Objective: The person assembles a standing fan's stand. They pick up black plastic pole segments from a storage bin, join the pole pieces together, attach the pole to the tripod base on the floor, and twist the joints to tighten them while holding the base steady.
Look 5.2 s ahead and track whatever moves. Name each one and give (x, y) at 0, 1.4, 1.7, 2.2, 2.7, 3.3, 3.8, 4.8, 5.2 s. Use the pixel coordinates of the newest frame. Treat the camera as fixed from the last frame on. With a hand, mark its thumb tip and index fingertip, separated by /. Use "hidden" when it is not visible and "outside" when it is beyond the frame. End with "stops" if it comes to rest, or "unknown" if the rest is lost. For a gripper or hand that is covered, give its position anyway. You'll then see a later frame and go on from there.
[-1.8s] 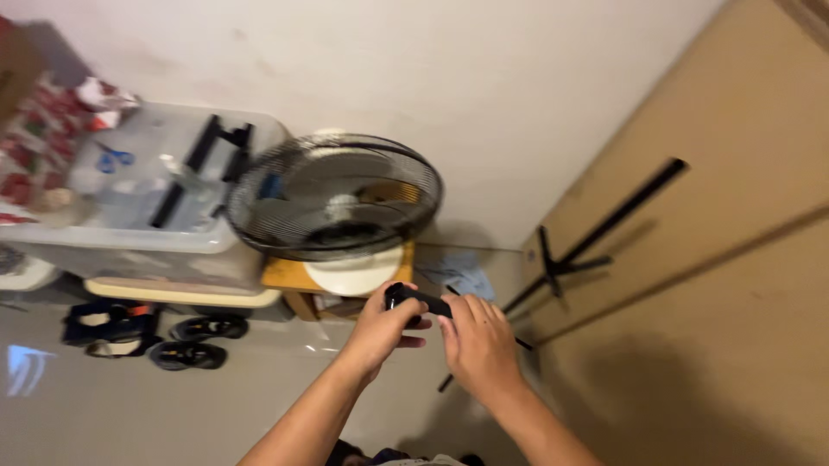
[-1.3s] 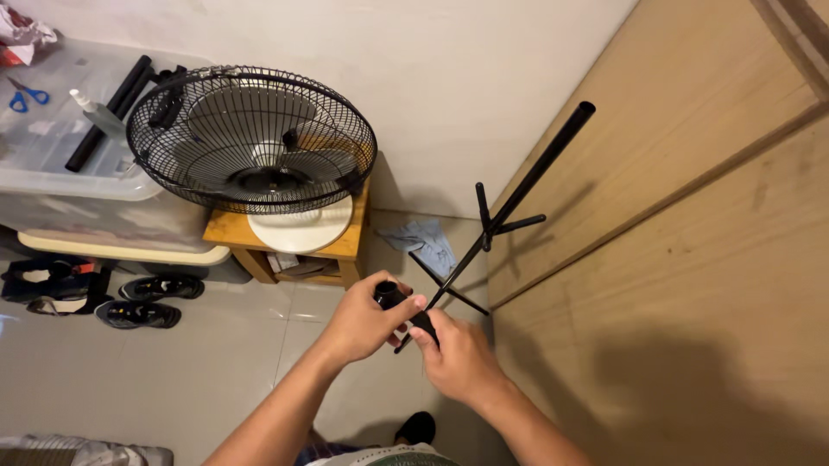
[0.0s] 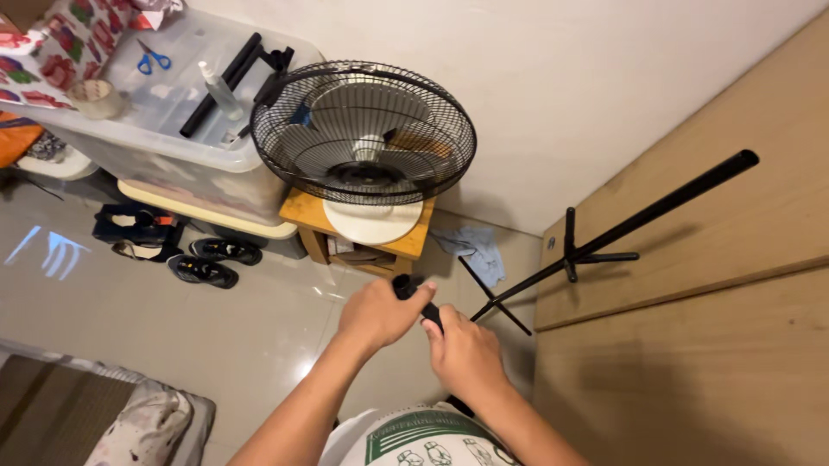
black plastic pole connector: (408, 289) (409, 287) (397, 294) (393, 287) (389, 288) (404, 285) (393, 280) (385, 268) (395, 278)
short black tube: (438, 321) (435, 328) (428, 356) (425, 329) (430, 332) (437, 352) (425, 333) (430, 309) (436, 341)
left hand: (431, 289)/(401, 299) (426, 291)/(408, 302) (415, 300)/(398, 310) (412, 288)/(394, 301) (408, 286)/(395, 299) (424, 289)/(404, 301) (414, 281)/(398, 296) (405, 262)/(393, 281) (416, 279)/(401, 291)
right hand: (428, 323)/(442, 323) (423, 330)/(434, 337) (418, 330)/(415, 354) (412, 330)/(421, 336) (414, 326)/(417, 332) (434, 323)/(422, 346) (424, 317)/(415, 340) (418, 307)/(425, 306) (427, 316)/(422, 337)

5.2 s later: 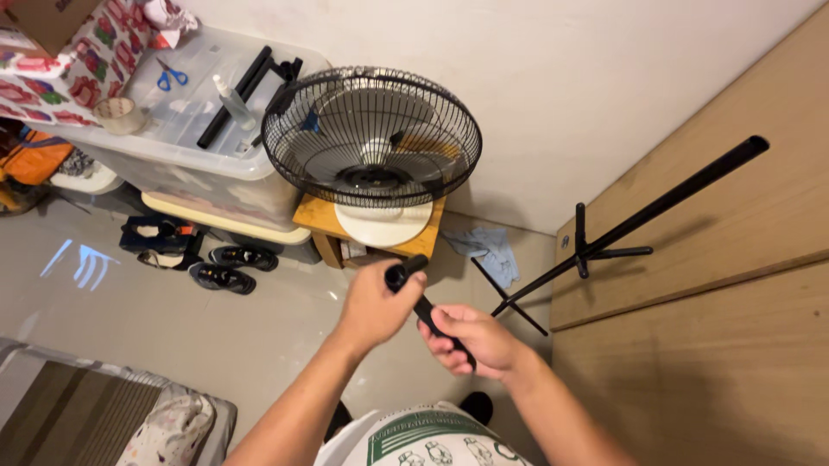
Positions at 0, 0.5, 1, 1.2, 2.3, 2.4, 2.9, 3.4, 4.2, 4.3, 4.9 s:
black plastic pole connector: (402, 274) (402, 277) (394, 266) (394, 269) (401, 279) (401, 277) (402, 281) (408, 280) (415, 251) (395, 241) (156, 177)
short black tube: (444, 335) (438, 317) (434, 302) (436, 311) (444, 314) (440, 309) (440, 318) (445, 335) (450, 286) (433, 276) (326, 198)
left hand: (422, 275)/(408, 287) (422, 274)/(405, 291) (413, 261)/(405, 278) (415, 267)/(400, 285) (423, 273)/(410, 289) (422, 271)/(406, 291) (423, 277)/(407, 297) (429, 277)/(412, 294) (433, 244)/(420, 262) (414, 234)/(402, 250) (166, 158)/(176, 179)
right hand: (434, 311)/(430, 331) (426, 315)/(431, 327) (425, 312)/(434, 302) (424, 311)/(429, 321) (434, 313)/(439, 316) (432, 313)/(439, 307) (431, 317)/(438, 336) (438, 312)/(440, 336) (448, 279)/(459, 298) (430, 270)/(441, 288) (275, 162)/(259, 164)

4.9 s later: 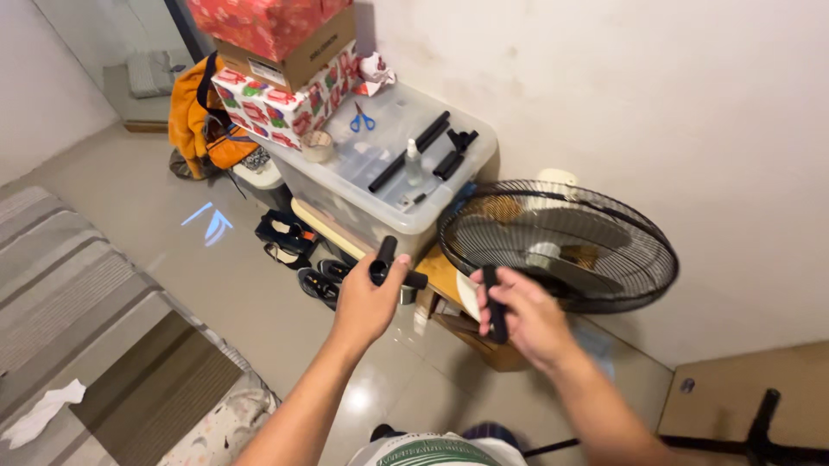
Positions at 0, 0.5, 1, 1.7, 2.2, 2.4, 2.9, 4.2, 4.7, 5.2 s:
black plastic pole connector: (386, 268) (354, 210) (350, 190) (339, 199) (340, 197) (341, 192) (362, 133) (441, 131) (438, 141) (438, 141)
short black tube: (495, 304) (474, 109) (432, 121) (433, 131) stops
left hand: (406, 259)/(396, 270) (360, 187)/(354, 198) (354, 155)/(350, 168) (341, 163)/(337, 178) (342, 162)/(340, 180) (344, 156)/(341, 174) (370, 101)/(365, 105) (388, 100)/(378, 101) (382, 107)/(373, 109) (383, 108)/(374, 110)
right hand: (495, 288)/(475, 281) (460, 80)/(461, 72) (425, 87)/(431, 88) (396, 143)/(402, 147) (404, 145)/(402, 149) (405, 139)/(403, 144) (400, 97)/(394, 104) (435, 119)/(439, 108) (433, 130)/(441, 122) (432, 132)/(442, 124)

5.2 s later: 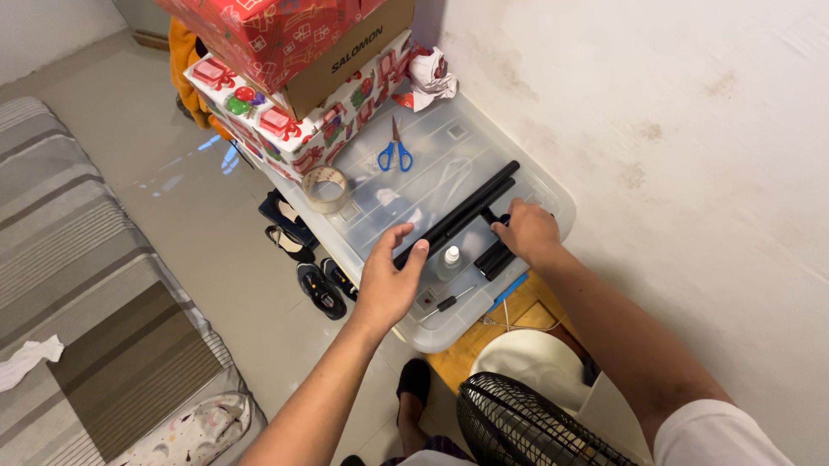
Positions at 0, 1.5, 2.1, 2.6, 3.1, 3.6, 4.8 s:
left hand: (424, 243)/(410, 225) (442, 330)/(422, 280) outside outside outside outside outside
right hand: (496, 227)/(513, 215) (624, 289)/(655, 283) outside outside outside outside outside

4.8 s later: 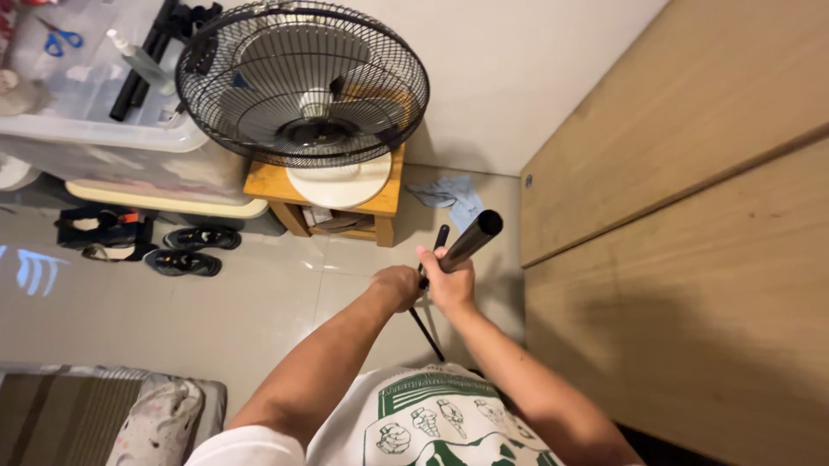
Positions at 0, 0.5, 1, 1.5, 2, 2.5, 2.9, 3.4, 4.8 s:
black tripod pole stand: (429, 277) (429, 277) (429, 280) (427, 280) (425, 276) (427, 268) stops
left hand: (420, 293)/(416, 290) (421, 294)/(413, 292) (422, 291)/(415, 291) (425, 292)/(416, 290) (420, 287)/(412, 283) (415, 278)/(412, 268) (414, 267)/(404, 262) stops
right hand: (417, 248)/(423, 270) (426, 250)/(431, 264) (431, 243)/(436, 257) (436, 235)/(443, 249) (436, 230)/(443, 240) (437, 221)/(445, 229) (412, 219)/(424, 237) (407, 244)/(422, 248) (431, 221)/(440, 227)

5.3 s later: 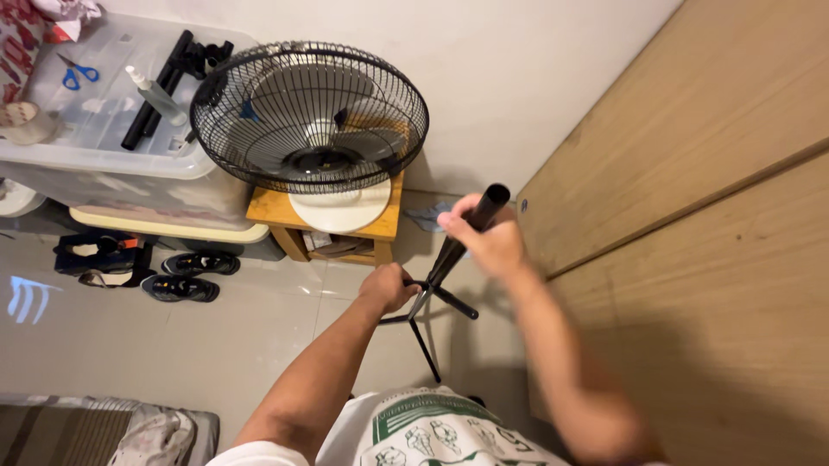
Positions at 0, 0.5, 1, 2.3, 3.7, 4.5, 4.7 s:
black tripod pole stand: (431, 285) (433, 283) (433, 280) (439, 278) (451, 270) (444, 275) (443, 273)
left hand: (423, 290)/(414, 284) (424, 290)/(415, 285) (425, 288)/(417, 283) (427, 284)/(416, 279) (445, 278)/(432, 236) (458, 266)/(460, 251) (459, 270)/(449, 257)
right hand: (448, 215)/(458, 221) (461, 209)/(479, 219) (465, 194)/(474, 203) (437, 228)/(455, 231) (440, 221)/(448, 232) (465, 265)/(472, 241) (456, 281)/(457, 282)

